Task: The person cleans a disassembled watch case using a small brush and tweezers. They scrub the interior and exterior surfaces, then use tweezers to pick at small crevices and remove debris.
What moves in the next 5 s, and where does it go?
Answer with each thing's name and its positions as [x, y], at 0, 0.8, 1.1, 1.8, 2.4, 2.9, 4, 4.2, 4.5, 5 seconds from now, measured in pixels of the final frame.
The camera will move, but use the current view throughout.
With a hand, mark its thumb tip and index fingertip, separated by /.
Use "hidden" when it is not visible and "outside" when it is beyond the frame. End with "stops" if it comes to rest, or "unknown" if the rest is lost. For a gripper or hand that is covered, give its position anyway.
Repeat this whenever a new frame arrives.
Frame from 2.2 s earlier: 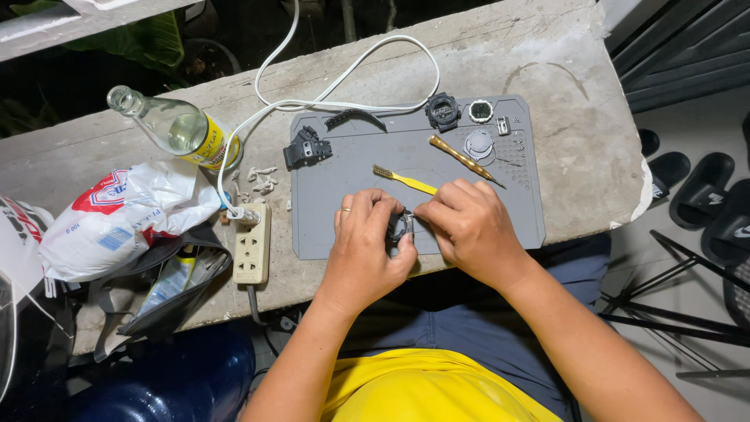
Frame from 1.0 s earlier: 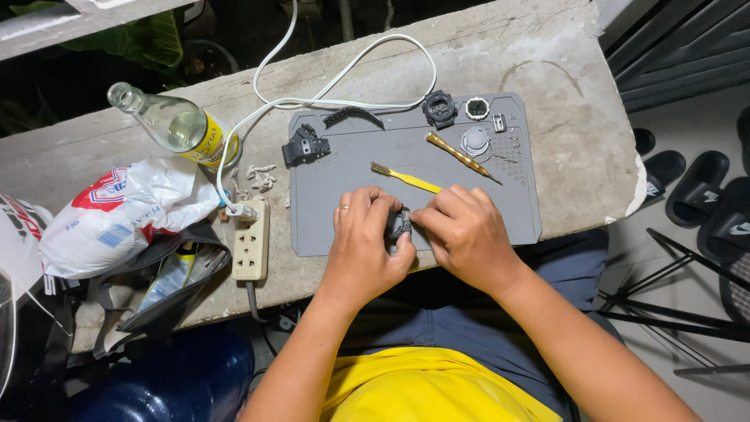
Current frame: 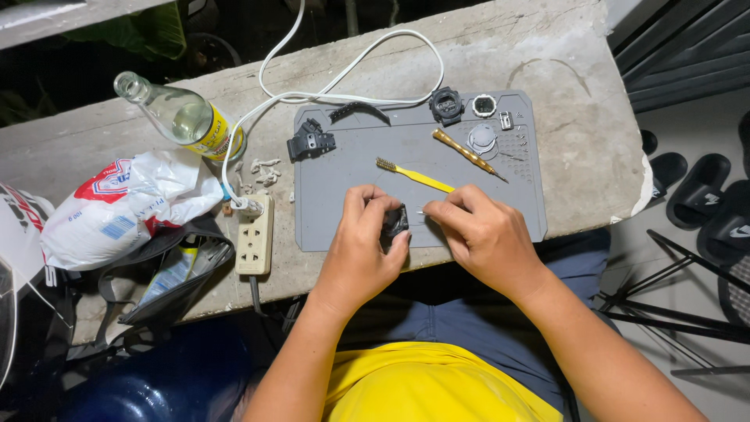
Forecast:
metal tweezers: [422, 212] [414, 208] [411, 208] [409, 204] stops
right hand: [441, 211]/[427, 213] [425, 202]/[423, 204] [422, 199]/[425, 204] [427, 206]/[420, 208] [419, 200]/[414, 205] stops

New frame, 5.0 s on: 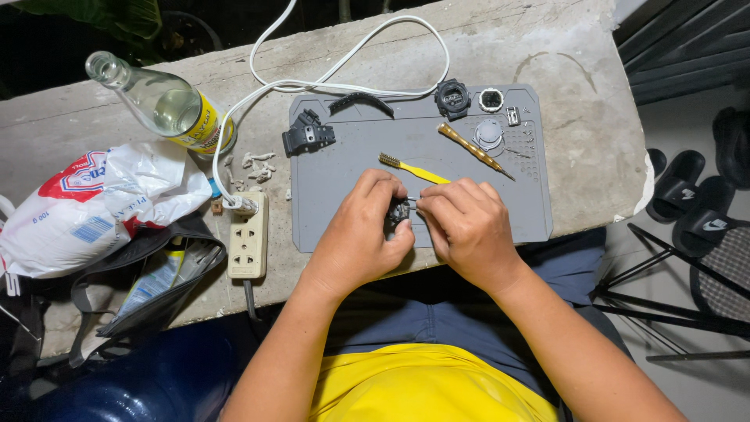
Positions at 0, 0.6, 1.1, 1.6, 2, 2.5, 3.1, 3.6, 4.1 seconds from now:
metal tweezers: [412, 203] [413, 199] [414, 199] [414, 199] [422, 189] [412, 195] [412, 192] [419, 188] [415, 193]
left hand: [406, 226]/[404, 197] [407, 226]/[406, 195] [406, 225]/[405, 194] [410, 225]/[405, 193] [412, 224]/[403, 191] [414, 223]/[391, 188] stops

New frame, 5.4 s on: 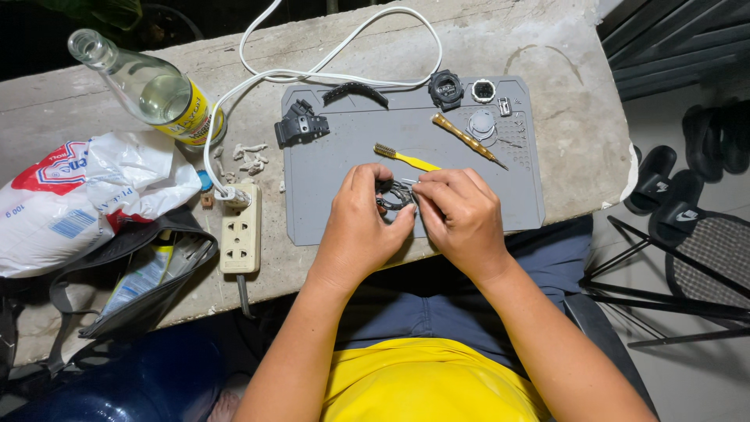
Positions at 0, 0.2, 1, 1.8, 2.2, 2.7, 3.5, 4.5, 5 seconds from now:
black watch case: [395, 197] [395, 199] [369, 193] [316, 205] [307, 212] [307, 212] [288, 220] stops
small yellow brush: [410, 159] [410, 159] [413, 157] [356, 185] [350, 177] [339, 187] [373, 222] [332, 162] [356, 144]
left hand: [410, 209]/[386, 178] [408, 212]/[391, 177] [386, 206]/[370, 175] [338, 219]/[313, 202] [328, 225]/[298, 200] [326, 226]/[303, 191] [304, 233]/[284, 206] [297, 230]/[276, 201] [299, 229]/[279, 199]
right hand: [423, 189]/[416, 191] [420, 191]/[414, 195] [437, 166]/[432, 166] [392, 182]/[388, 195] [386, 180]/[383, 195] [379, 180]/[375, 198] [402, 208]/[401, 216] [362, 155]/[364, 167] [386, 142]/[384, 151]

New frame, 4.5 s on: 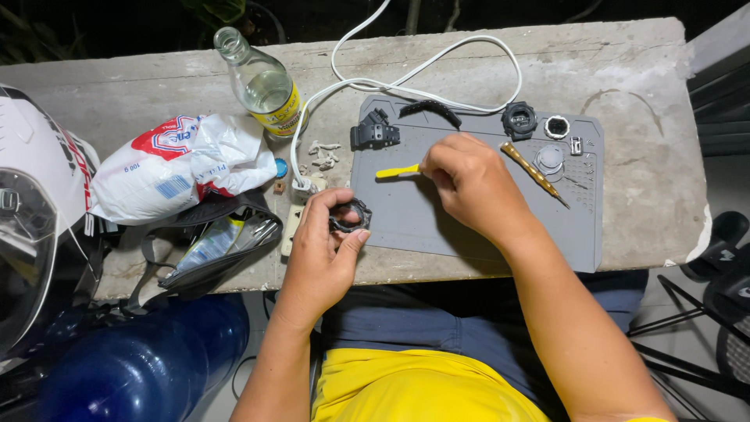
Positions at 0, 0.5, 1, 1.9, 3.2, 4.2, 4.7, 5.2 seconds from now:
black watch case: [349, 216] [351, 215] [396, 215] [424, 223] [428, 218] [431, 219] [429, 230] [436, 237]
small yellow brush: [404, 171] [430, 158] [483, 196] [451, 222] [468, 225] [496, 195] stops
metal tweezers: [505, 202] [505, 202] [505, 202] [505, 202] [505, 202] [494, 209] [462, 221] [458, 211]
left hand: [362, 229]/[348, 198] [363, 228]/[351, 197] [414, 235]/[397, 192] [433, 242]/[430, 190] [434, 239]/[426, 193] [440, 239]/[430, 196] [431, 255]/[425, 202] [434, 256]/[429, 214]
right hand: [433, 170]/[434, 181] [459, 161]/[457, 169] [500, 218]/[484, 206] [468, 228]/[455, 232] [493, 229]/[485, 238] [493, 211]/[491, 213] [468, 245]/[460, 246] [463, 232]/[452, 234]

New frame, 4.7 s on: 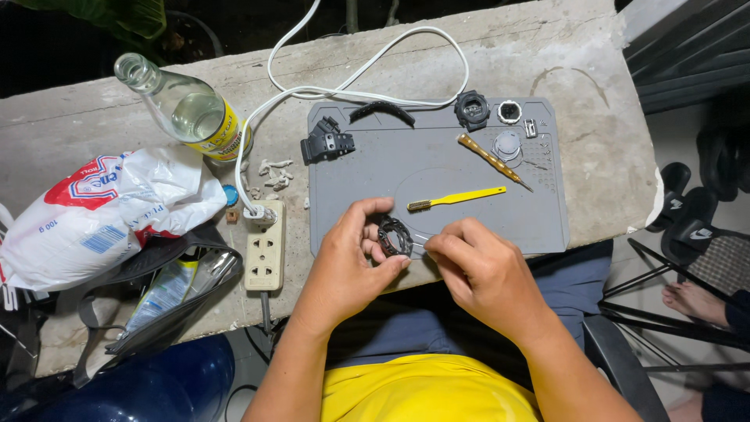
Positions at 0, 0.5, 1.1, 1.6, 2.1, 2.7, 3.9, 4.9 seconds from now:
black watch case: [395, 238] [403, 243] [421, 238] [401, 245] [397, 240] stops
metal tweezers: [421, 240] [414, 231] [420, 233] [424, 235] [422, 219] [406, 206] [398, 212] [406, 215]
left hand: [401, 264]/[386, 210] [404, 264]/[393, 221] [419, 268]/[416, 217] [412, 271]/[391, 232] [410, 261]/[401, 217] [398, 258]/[388, 207] [405, 255]/[390, 208] [407, 256]/[391, 209]
right hand: [436, 249]/[428, 252] [429, 237]/[418, 241] [434, 243]/[424, 247] [436, 245]/[421, 247] [423, 241]/[416, 246] [412, 236]/[413, 244] [416, 239]/[415, 248] [417, 238]/[417, 249]

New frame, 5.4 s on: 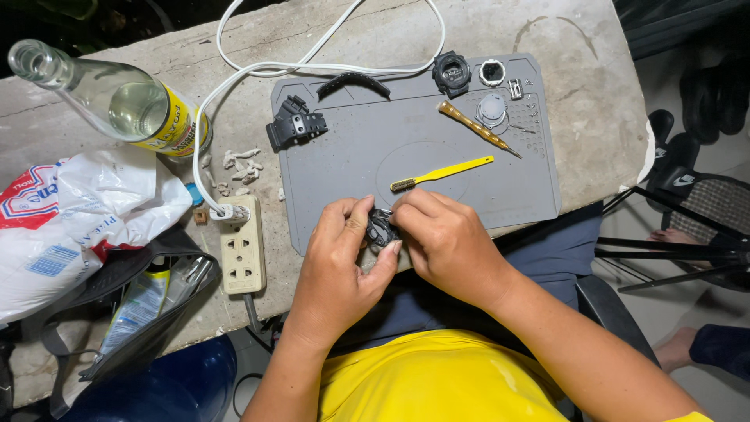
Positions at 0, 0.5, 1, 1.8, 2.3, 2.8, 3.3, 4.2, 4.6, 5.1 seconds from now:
left hand: [393, 244]/[372, 196] [393, 244]/[371, 196] [394, 242]/[372, 196] [390, 246]/[371, 197] [393, 246]/[373, 195] [393, 243]/[371, 193] [384, 256]/[357, 200] [386, 235]/[386, 200] [384, 237]/[394, 201] [384, 237]/[395, 199]
right hand: [404, 222]/[403, 235] [407, 222]/[401, 235] [407, 221]/[400, 232] [404, 218]/[406, 230] [398, 220]/[395, 223] [399, 220]/[397, 224] [411, 221]/[393, 211] [426, 207]/[412, 217] [414, 206]/[411, 221] [411, 205]/[407, 219]

